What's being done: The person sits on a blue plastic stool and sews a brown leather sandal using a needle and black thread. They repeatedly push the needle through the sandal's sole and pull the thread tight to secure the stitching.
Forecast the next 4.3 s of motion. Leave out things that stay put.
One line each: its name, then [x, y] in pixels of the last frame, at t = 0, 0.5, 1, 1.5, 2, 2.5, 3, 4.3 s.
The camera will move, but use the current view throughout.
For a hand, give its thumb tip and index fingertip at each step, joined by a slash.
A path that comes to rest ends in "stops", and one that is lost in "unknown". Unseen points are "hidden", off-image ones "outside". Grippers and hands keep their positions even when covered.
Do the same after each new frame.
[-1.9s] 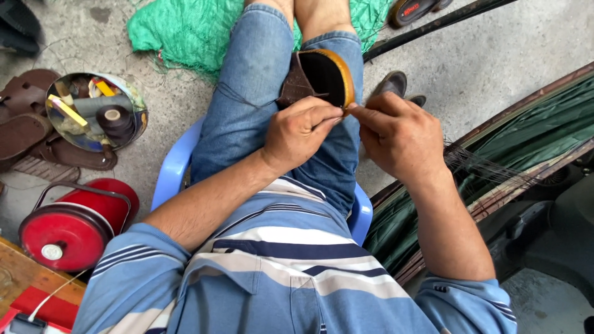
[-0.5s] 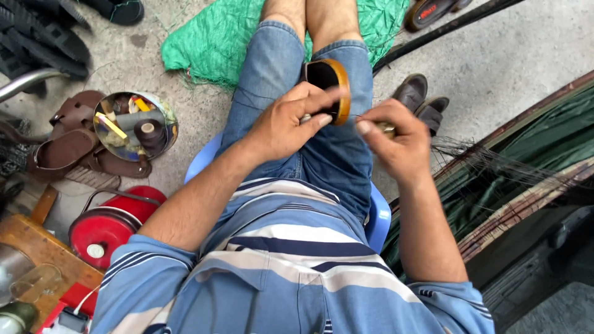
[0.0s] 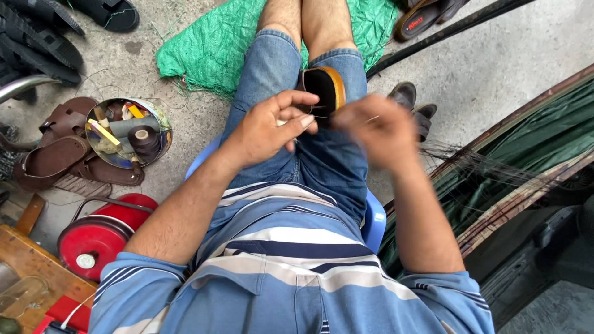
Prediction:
brown leather sandal with tan sole: [322, 91] [320, 99] [326, 95] [320, 95] [320, 95] [322, 91] [321, 93] [324, 103]
brass-handled stitching needle (awl): [371, 121] [366, 131] [377, 128] [388, 121] [407, 103] [356, 117] [355, 118] [386, 140]
black sewing thread: [320, 116] [325, 125] [353, 121] [277, 96] [268, 92] [263, 110] [263, 110] [366, 138]
left hand: [308, 124]/[314, 100] [307, 141]/[313, 143] [329, 120]/[336, 109] [257, 76]/[266, 79] [181, 48]/[194, 39] [337, 132]/[333, 115] [344, 124]/[345, 119] [339, 136]/[358, 124]
right hand: [354, 119]/[352, 118] [351, 128]/[349, 108] [351, 127]/[353, 124] [367, 135]/[365, 108] [409, 115]/[396, 90] [372, 126]/[348, 114] [365, 124]/[352, 115] [393, 169]/[370, 139]

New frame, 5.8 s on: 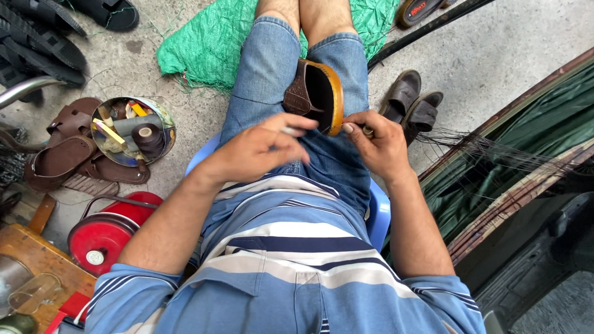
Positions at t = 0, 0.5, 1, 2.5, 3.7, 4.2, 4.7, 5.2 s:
brass-handled stitching needle (awl): [367, 131] [371, 133] [372, 118] [335, 138] [376, 152] [364, 151] [481, 145] [363, 145]
black sewing thread: [320, 128] [345, 123] [261, 99] [311, 144] [349, 135] [328, 151] [320, 136] [325, 146]
left hand: [298, 153]/[303, 160] [322, 119]/[332, 100] [174, 47]/[165, 40] [300, 150]/[296, 148] [329, 132]/[349, 116] [315, 157]/[326, 118] [309, 136]/[313, 136] [301, 172]/[307, 181]
right hand: [343, 128]/[343, 122] [345, 129]/[345, 127] [377, 131]/[365, 106] [343, 150]/[332, 140] [360, 157]/[360, 132] [346, 153]/[343, 148] [519, 115]/[516, 113] [343, 139]/[343, 138]

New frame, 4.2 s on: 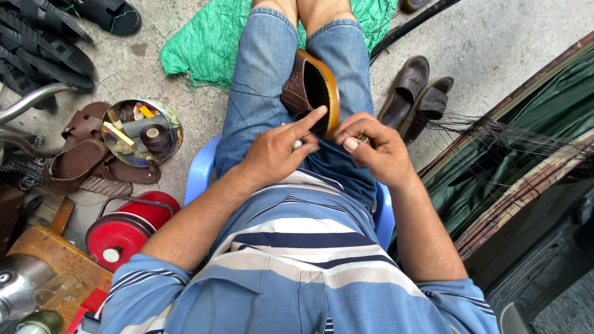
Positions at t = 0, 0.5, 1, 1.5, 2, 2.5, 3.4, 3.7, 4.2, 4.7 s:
brass-handled stitching needle (awl): [362, 139] [488, 128] [362, 133] [366, 138] [345, 123] [340, 124] [334, 133] [341, 134] [384, 143] [364, 145]
black sewing thread: [327, 141] [319, 126] [323, 136] [342, 131] [258, 96] [254, 92] [311, 135] [266, 91] [270, 93] [324, 141]
left hand: [313, 147]/[323, 107] [305, 126]/[311, 126] [294, 162]/[300, 170] [320, 125]/[324, 104] [182, 68]/[174, 53] [325, 132]/[325, 126] [301, 139]/[302, 138] [321, 128]/[331, 118] [333, 124]/[351, 109] [308, 151]/[319, 105]
right hand: [343, 142]/[340, 136] [529, 93]/[525, 91] [341, 128]/[342, 127] [345, 136]/[345, 134] [355, 134]/[340, 117] [355, 136]/[338, 123] [343, 146]/[335, 135] [349, 144]/[341, 132] [379, 148]/[374, 121] [345, 144]/[336, 140]

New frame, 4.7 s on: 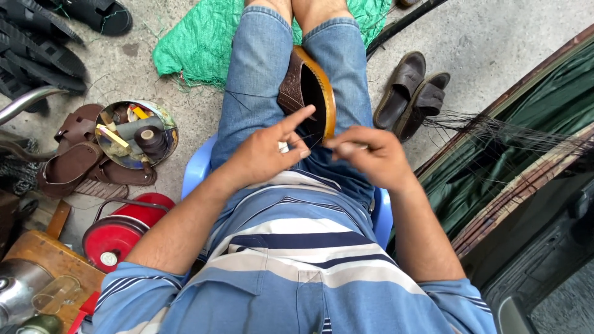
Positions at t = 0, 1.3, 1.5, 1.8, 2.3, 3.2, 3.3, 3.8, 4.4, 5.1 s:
brass-handled stitching needle (awl): [358, 147] [364, 136] [369, 141] [423, 95] [334, 129] [338, 132] [331, 135] [341, 140] [367, 157] [348, 141]
black sewing thread: [317, 144] [336, 129] [386, 143] [266, 113] [238, 111] [238, 111] [240, 108] [256, 116] [304, 133] [314, 142]
left hand: [303, 154]/[312, 107] [318, 129]/[322, 114] [328, 147]/[333, 118] [170, 66]/[191, 76] [317, 143]/[320, 127] [320, 139]/[324, 135] [310, 143]/[312, 140] [322, 139]/[332, 132] [319, 137]/[337, 122] [300, 141]/[311, 117]
right hand: [340, 147]/[330, 143] [341, 136]/[340, 132] [343, 141]/[342, 141] [412, 102]/[418, 69] [346, 140]/[332, 127] [343, 145]/[334, 134] [341, 150]/[331, 138] [345, 149]/[339, 140] [351, 159]/[348, 136] [336, 141]/[333, 137]

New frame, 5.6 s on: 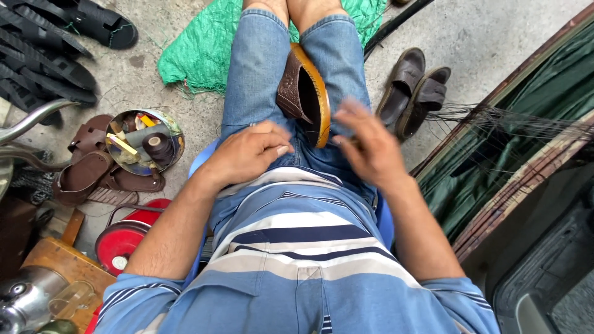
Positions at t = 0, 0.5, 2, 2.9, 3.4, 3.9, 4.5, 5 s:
brass-handled stitching needle (awl): [351, 135] [358, 138] [338, 128] [337, 129] [369, 133] [367, 123] [355, 141] [415, 125]
black sewing thread: [306, 145] [332, 133] [242, 113] [248, 108] [347, 130] [339, 123] [323, 126] [311, 130]
left hand: [285, 151]/[292, 151] [315, 127]/[318, 112] [329, 135]/[330, 130] [320, 122]/[327, 114] [322, 123]/[337, 105] [318, 142]/[324, 110] [305, 136]/[307, 97] [298, 133]/[305, 122]
right hand: [344, 132]/[344, 113] [336, 136]/[335, 131] [349, 138]/[336, 126] [340, 136]/[336, 126] [375, 143]/[365, 121] [350, 127]/[349, 125] [348, 117]/[340, 127] [427, 81]/[422, 92]

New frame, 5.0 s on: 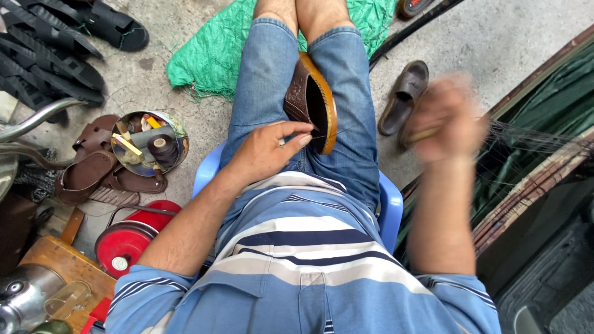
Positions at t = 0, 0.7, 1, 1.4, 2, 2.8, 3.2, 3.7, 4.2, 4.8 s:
brass-handled stitching needle (awl): [422, 135] [364, 144] [362, 145] [375, 127] [338, 134] [345, 129] [340, 133] [334, 139] [336, 142] [358, 148]
black sewing thread: [319, 136] [327, 140] [334, 138] [287, 123] [246, 120] [246, 120] [246, 120] [256, 126] [252, 121] [254, 118]
left hand: [306, 139]/[313, 128] [306, 147]/[314, 124] [317, 132]/[324, 120] [259, 105]/[267, 102] [322, 149]/[321, 132] [336, 141]/[338, 135] [330, 142]/[335, 135] [309, 150]/[309, 148] [317, 140]/[325, 132] [315, 133]/[333, 124]
right hand: [436, 92]/[431, 102] [342, 140]/[340, 134] [342, 144]/[341, 140] [367, 136]/[360, 116] [350, 142]/[334, 131] [358, 142]/[343, 131] [350, 142]/[339, 133] [343, 148]/[335, 139] [342, 151]/[335, 140] [348, 156]/[347, 130]

